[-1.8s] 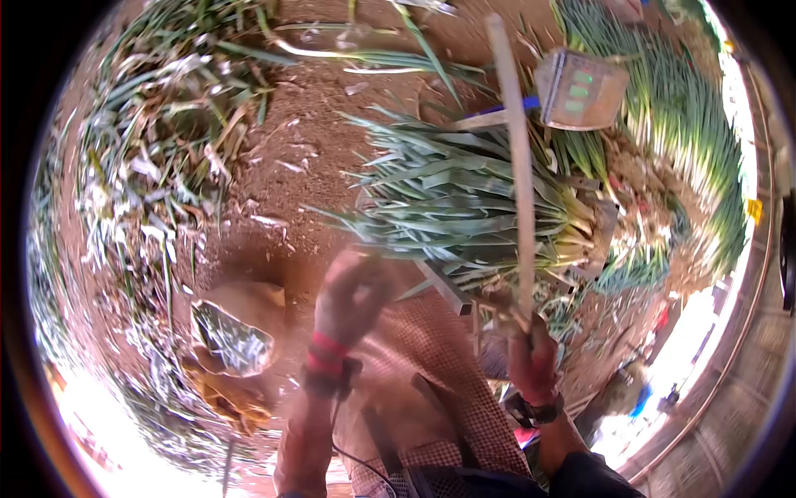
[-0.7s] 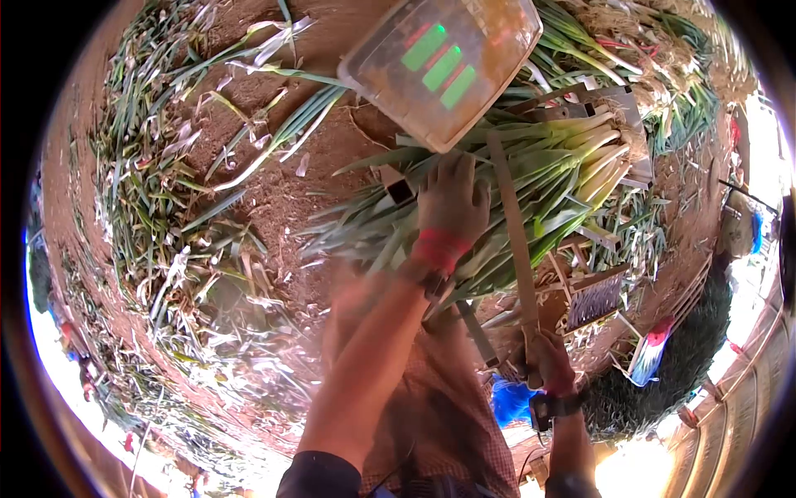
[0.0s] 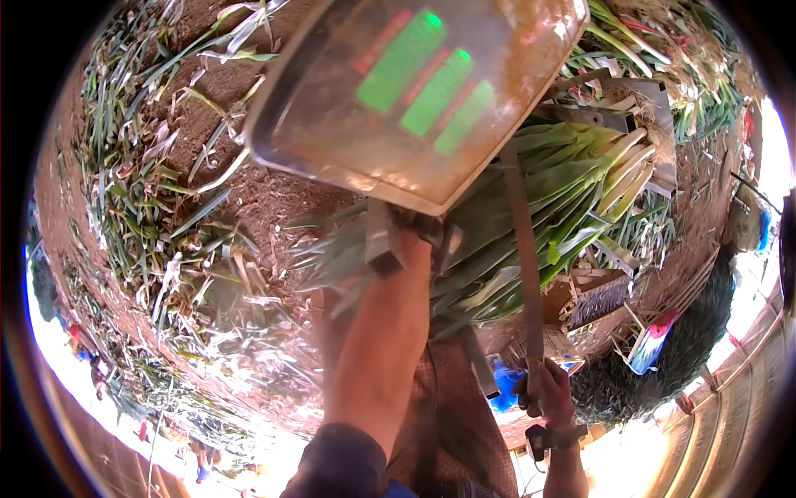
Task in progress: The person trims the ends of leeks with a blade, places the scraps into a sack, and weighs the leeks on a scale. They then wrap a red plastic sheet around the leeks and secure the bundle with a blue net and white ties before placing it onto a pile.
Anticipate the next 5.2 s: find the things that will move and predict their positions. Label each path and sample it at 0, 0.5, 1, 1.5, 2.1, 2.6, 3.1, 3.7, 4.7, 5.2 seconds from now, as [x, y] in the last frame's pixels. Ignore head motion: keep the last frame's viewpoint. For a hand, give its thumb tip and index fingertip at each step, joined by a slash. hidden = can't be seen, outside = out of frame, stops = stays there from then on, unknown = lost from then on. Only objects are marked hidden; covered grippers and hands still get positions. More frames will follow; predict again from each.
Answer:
long knife: [527, 264] [535, 254] [475, 269] [448, 252] [427, 248] [449, 288] [466, 302] hidden hidden hidden
bunch of green leek tops: [336, 255] [359, 264] [360, 264] [359, 259] [368, 260] [376, 261] [396, 280] [420, 292] stops
left hand: [461, 143]/[451, 127] [430, 210]/[420, 201] [399, 213]/[396, 207] [371, 213]/[366, 202] [383, 197]/[378, 193] [387, 201]/[379, 198] [398, 227]/[406, 230] [452, 298]/[419, 248] [460, 304]/[422, 252] [462, 301]/[422, 256]
right hand: [539, 361]/[523, 364] [544, 352]/[535, 349] [535, 406]/[540, 372] [513, 379]/[514, 336] [488, 369]/[483, 327] [473, 358]/[471, 310] [493, 380]/[496, 338] [479, 325]/[476, 294] [536, 393]/[534, 372] [528, 387]/[530, 381]

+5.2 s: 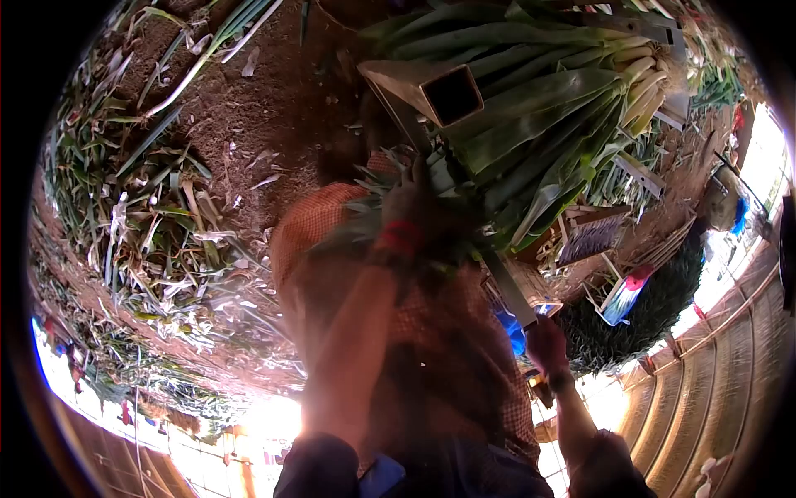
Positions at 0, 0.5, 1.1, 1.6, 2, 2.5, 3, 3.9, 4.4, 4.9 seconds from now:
long knife: hidden hidden [476, 331] [432, 390] [399, 423] [379, 401] [390, 366] [391, 345] [369, 333] hidden
bunch of green leek tops: [408, 209] [415, 206] [438, 217] [412, 292] [391, 322] [335, 327] stops
left hand: [468, 207]/[415, 151] [468, 208]/[422, 153] [450, 250]/[403, 208] [383, 365]/[356, 343] [362, 400]/[350, 384] [352, 387]/[352, 382] [421, 376]/[423, 367] [447, 369]/[442, 360] [419, 391]/[415, 387] [355, 383]/[357, 376]
right hand: [531, 324]/[532, 317] [489, 332]/[485, 322] [493, 364]/[493, 358] [454, 416]/[459, 403] [410, 438]/[412, 428] [381, 409]/[386, 401] [430, 392]/[434, 382] [447, 364]/[440, 355] [437, 344]/[440, 340] [386, 364]/[381, 353]

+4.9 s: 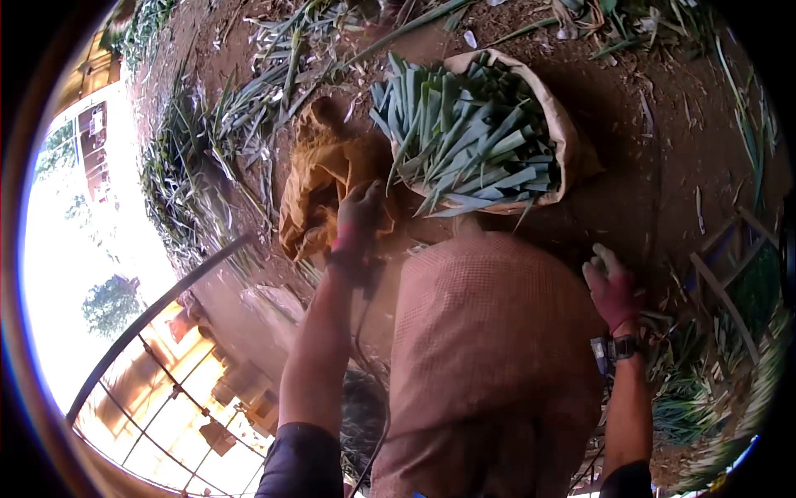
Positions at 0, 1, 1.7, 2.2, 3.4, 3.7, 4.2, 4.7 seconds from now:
beige woven sack: [498, 134] [498, 134] [459, 138] [478, 148] [575, 174] [626, 172] [635, 147] [622, 136]
left hand: [378, 182]/[384, 183] [438, 145]/[440, 136] [385, 202]/[384, 186] [405, 212]/[403, 200] [457, 232]/[456, 210] [530, 199]/[523, 160] [555, 105]/[548, 98] [576, 138]/[560, 126]
right hand: [589, 263]/[596, 246] [455, 140]/[451, 125] [508, 169]/[507, 156] [502, 171]/[496, 148] [722, 202]/[712, 200] [773, 257]/[769, 243] [757, 233]/[753, 242] [714, 254]/[707, 260]

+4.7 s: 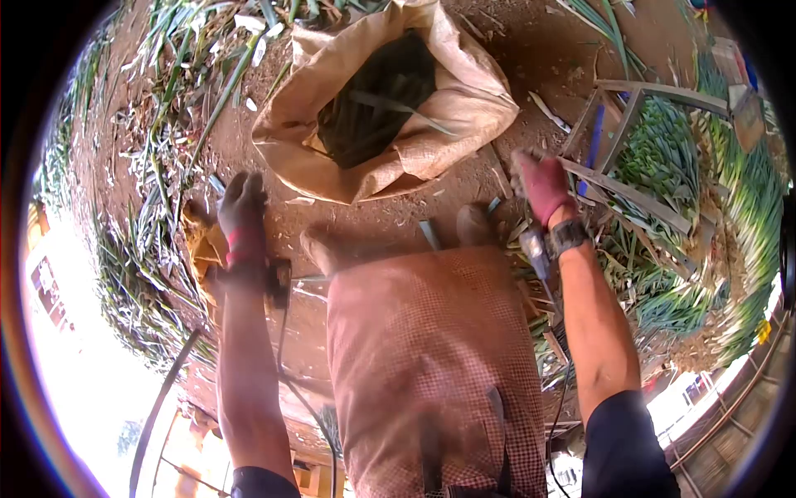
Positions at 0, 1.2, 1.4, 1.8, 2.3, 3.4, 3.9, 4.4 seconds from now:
left hand: [254, 173]/[252, 168] [425, 296]/[423, 280] [470, 289]/[465, 275] [614, 316]/[606, 306] [637, 291]/[626, 283] [665, 299]/[655, 294] [664, 311]/[656, 304] [656, 307]/[648, 308]
right hand: [518, 150]/[515, 161] [549, 343]/[543, 346] [574, 335]/[573, 332] [663, 305]/[655, 301] [668, 287]/[660, 284] [724, 263]/[718, 263] [719, 260]/[715, 259] [708, 223]/[707, 218]

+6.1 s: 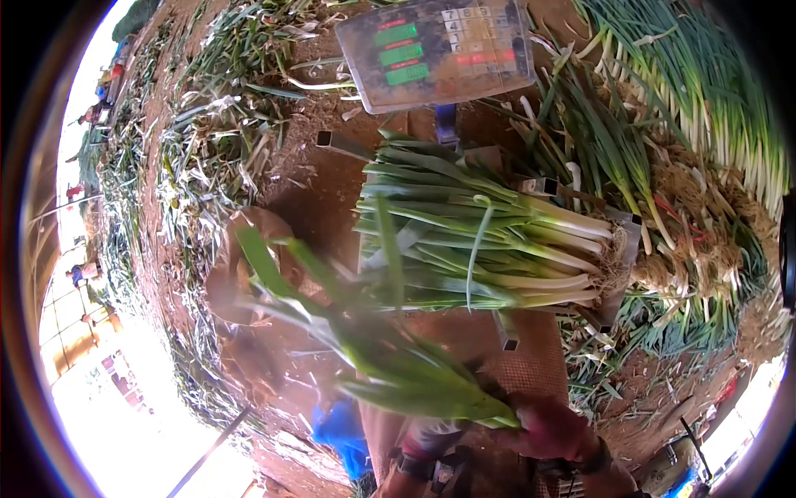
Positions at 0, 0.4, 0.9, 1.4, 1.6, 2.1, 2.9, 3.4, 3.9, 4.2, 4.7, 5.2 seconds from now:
handful of trimmed leeks: [417, 373] [379, 401] [387, 384] [381, 362] [383, 349] [371, 350] [460, 367] [443, 380] [413, 369] [405, 360] [361, 375] [364, 365]
left hand: [477, 405]/[483, 364] [384, 394]/[406, 374] [363, 382]/[386, 356] [380, 379]/[419, 347] [397, 387]/[426, 348] [415, 404]/[436, 349] [439, 396]/[453, 325] [409, 397]/[425, 326] [402, 369]/[403, 321] [407, 362]/[408, 311] [350, 382]/[365, 329] [342, 386]/[361, 339]
right hand: [494, 433]/[506, 412] [491, 433]/[484, 410] [550, 222]/[555, 210] [500, 370]/[506, 348] [457, 424]/[471, 382] [478, 427]/[479, 396] [527, 428]/[524, 401] [547, 283]/[545, 280] [548, 290]/[555, 274] [551, 295]/[555, 279] [657, 366]/[653, 358] [449, 448]/[445, 390]

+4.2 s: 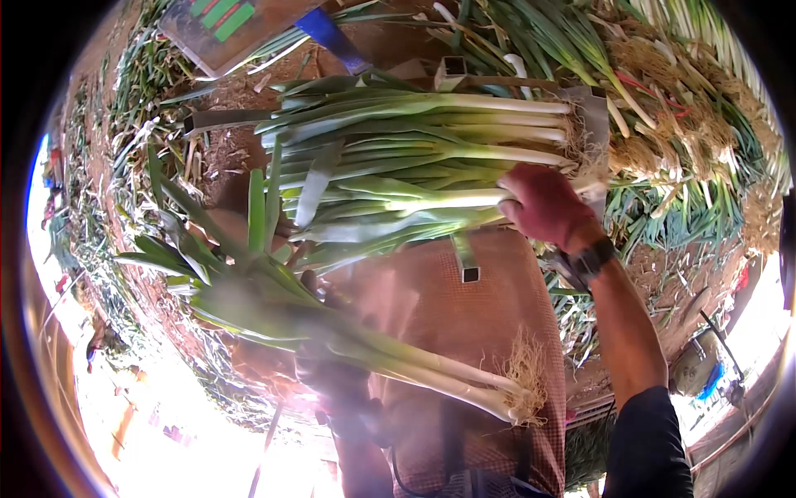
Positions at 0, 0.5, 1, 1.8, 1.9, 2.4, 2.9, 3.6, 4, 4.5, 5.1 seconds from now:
handful of trimmed leeks: [317, 330] [285, 358] [300, 340] [284, 297] [349, 205] [758, 205] [728, 155] stops
left hand: [303, 337]/[306, 270] [256, 373]/[259, 307] [261, 376]/[275, 316] [300, 341]/[299, 278] [394, 299]/[388, 225] [675, 280]/[655, 228] [454, 225]/[455, 190] [442, 187]/[437, 175] [459, 196]/[460, 175] [460, 191]/[450, 174] [455, 165]/[451, 136]
right hand: [503, 201]/[505, 179] [670, 277]/[661, 265] [389, 433]/[373, 357] [451, 401]/[434, 352] [511, 387]/[498, 330] [771, 246]/[774, 225] [587, 210]/[586, 199] [538, 182]/[533, 177] [550, 207]/[556, 195] [542, 190]/[546, 173] [532, 194]/[540, 177]

